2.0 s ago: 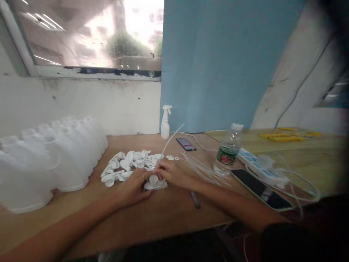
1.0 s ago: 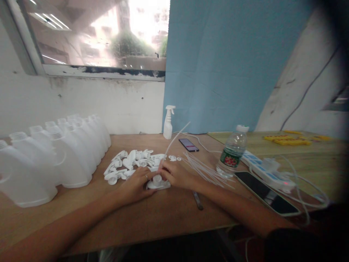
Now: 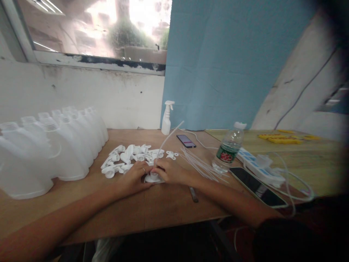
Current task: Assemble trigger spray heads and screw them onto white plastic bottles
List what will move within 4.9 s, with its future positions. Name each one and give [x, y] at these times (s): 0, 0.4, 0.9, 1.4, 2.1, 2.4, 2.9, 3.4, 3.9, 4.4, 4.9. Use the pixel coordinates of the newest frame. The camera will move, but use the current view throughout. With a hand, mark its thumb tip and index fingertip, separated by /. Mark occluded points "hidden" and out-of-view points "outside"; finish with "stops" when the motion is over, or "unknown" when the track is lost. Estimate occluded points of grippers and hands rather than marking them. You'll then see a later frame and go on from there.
white trigger spray head: [154, 177] [154, 166] [176, 139] [193, 132] [199, 131] [200, 131] [203, 131] [175, 145] [174, 149] stops
thin translucent dip tube: [166, 138] [151, 126] [157, 131] [159, 141] [170, 135] [170, 143] [173, 141] hidden hidden hidden hidden
white plastic bottle: [69, 154] [69, 154] [70, 152] [72, 150] [127, 149] [125, 149] [125, 150] [133, 156] [135, 158] stops
left hand: [153, 182]/[156, 173] [150, 173]/[150, 159] [107, 143]/[89, 120] [86, 153]/[50, 130] [131, 158]/[137, 139] [130, 157]/[136, 137] [130, 158]/[136, 139] [136, 168]/[147, 151] [138, 171]/[150, 154] stops
right hand: [153, 170]/[157, 173] [157, 170]/[156, 157] [179, 138]/[179, 137] [196, 126]/[194, 127] [198, 127]/[195, 125] [201, 127]/[198, 125] [204, 126]/[202, 125] [170, 147]/[172, 143] [167, 155]/[170, 148] [166, 156]/[171, 148] [166, 158]/[171, 147]

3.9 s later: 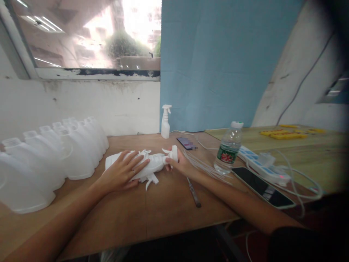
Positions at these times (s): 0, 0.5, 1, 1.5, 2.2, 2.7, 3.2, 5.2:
white trigger spray head: [172, 154] [173, 154] [174, 154] [178, 154] [184, 143] [185, 143] [184, 143] hidden
white plastic bottle: [134, 164] [134, 165] [134, 165] [139, 169] [146, 160] [147, 160] [143, 157] hidden
left hand: [138, 178]/[149, 160] [140, 179]/[150, 161] [140, 179]/[150, 161] [142, 181]/[152, 163] [137, 165]/[133, 149] [138, 165]/[133, 149] [137, 167]/[134, 153] [145, 178]/[148, 175]
right hand: [166, 160]/[169, 152] [165, 161]/[170, 152] [165, 163]/[170, 151] [168, 161]/[173, 152] [181, 142]/[180, 143] [181, 142]/[180, 140] [175, 145]/[172, 147] unknown

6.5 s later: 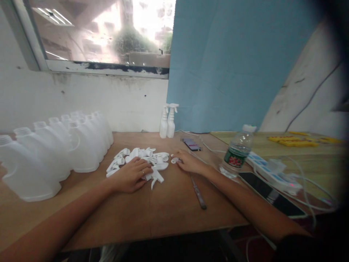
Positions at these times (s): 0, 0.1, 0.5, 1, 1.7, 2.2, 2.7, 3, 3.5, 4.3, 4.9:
white trigger spray head: [156, 175] [158, 177] [160, 187] [160, 182] [156, 178] [158, 176] [158, 177] [160, 178] stops
small white ring gasket: hidden hidden [174, 156] [171, 156] [155, 174] hidden hidden hidden hidden hidden hidden
left hand: [146, 182]/[154, 173] [148, 184]/[154, 176] [154, 198]/[161, 184] [155, 189]/[161, 180] [152, 180]/[160, 170] [154, 186]/[155, 175] [153, 183]/[157, 176] [153, 183]/[157, 175] [154, 185]/[157, 177] [154, 186]/[159, 175] [153, 186]/[159, 175]
right hand: [173, 162]/[171, 158] [174, 163]/[171, 158] [174, 157]/[172, 153] [172, 157]/[171, 157] [162, 181]/[155, 176] [162, 184]/[159, 175] [163, 183]/[159, 180] [162, 184]/[157, 177] [172, 161]/[168, 154] [196, 152]/[196, 149] [173, 162]/[173, 163]

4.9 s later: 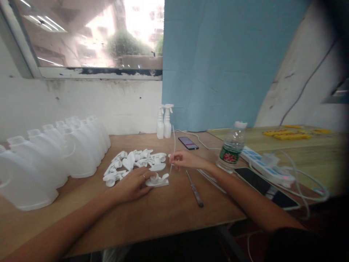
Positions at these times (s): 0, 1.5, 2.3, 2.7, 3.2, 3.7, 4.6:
white trigger spray head: [158, 180] [156, 181] [159, 155] [190, 134] [192, 134] [192, 135] [178, 144]
thin translucent dip tube: [174, 148] [158, 144] [145, 141] [157, 144] [160, 145] [162, 145] [164, 150]
white plastic bottle: [81, 154] [81, 154] [81, 154] [81, 154] [93, 144] [113, 154] [123, 163]
left hand: [150, 187]/[156, 176] [153, 186]/[157, 176] [141, 164]/[136, 145] [100, 140]/[69, 123] [105, 143]/[89, 124] [127, 156]/[133, 140] [137, 168]/[142, 151]
right hand: [169, 162]/[170, 163] [153, 176]/[159, 177] [165, 156]/[164, 155] [193, 129]/[191, 128] [194, 128]/[189, 128] [196, 129]/[191, 128] [181, 138]/[180, 139]

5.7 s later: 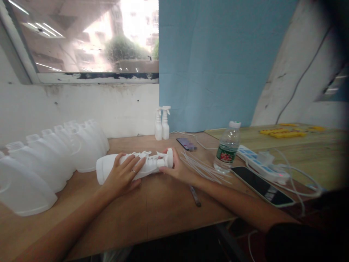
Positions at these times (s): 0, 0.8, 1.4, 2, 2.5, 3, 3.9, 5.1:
white trigger spray head: [168, 159] [168, 158] [170, 159] [171, 154] [179, 140] [182, 143] [167, 111] [152, 113]
white plastic bottle: [127, 168] [128, 169] [127, 169] [131, 165] [144, 156] [146, 159] [144, 133] [153, 130]
white trigger spray head: [132, 179] [132, 179] [132, 179] [132, 179] [132, 179] [132, 179] [132, 179] [140, 185]
left hand: [140, 176]/[147, 159] [141, 177]/[147, 160] [141, 178]/[147, 161] [141, 172]/[145, 155] [135, 165]/[130, 157] [138, 169]/[136, 158] [135, 163]/[136, 151] [141, 192]/[138, 183]
right hand: [159, 165]/[165, 155] [159, 166]/[164, 155] [160, 166]/[166, 158] [163, 160]/[168, 151] [174, 145]/[173, 144] [172, 145]/[171, 146] [142, 135]/[143, 133] [154, 136]/[156, 133]

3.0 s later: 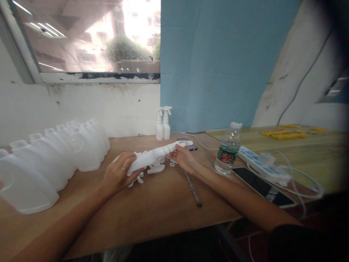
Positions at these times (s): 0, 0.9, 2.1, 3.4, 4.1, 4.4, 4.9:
white trigger spray head: [183, 143] [169, 111] [153, 113] stops
white plastic bottle: [147, 159] [145, 133] [154, 130] stops
white trigger spray head: [136, 179] [136, 179] [142, 184] [160, 182] stops
small white ring gasket: hidden hidden hidden [161, 166] [155, 178] [155, 178] hidden
left hand: [139, 169]/[138, 158] [136, 163]/[138, 150] [142, 192]/[139, 183] [156, 187]/[160, 174] [156, 188]/[157, 176] [156, 186]/[156, 175] [157, 188]/[157, 181]
right hand: [173, 145]/[173, 146] [144, 135]/[144, 133] [155, 136]/[157, 133] [163, 170]/[161, 167] [162, 188]/[156, 181] [162, 187]/[158, 181] [162, 189]/[159, 183]

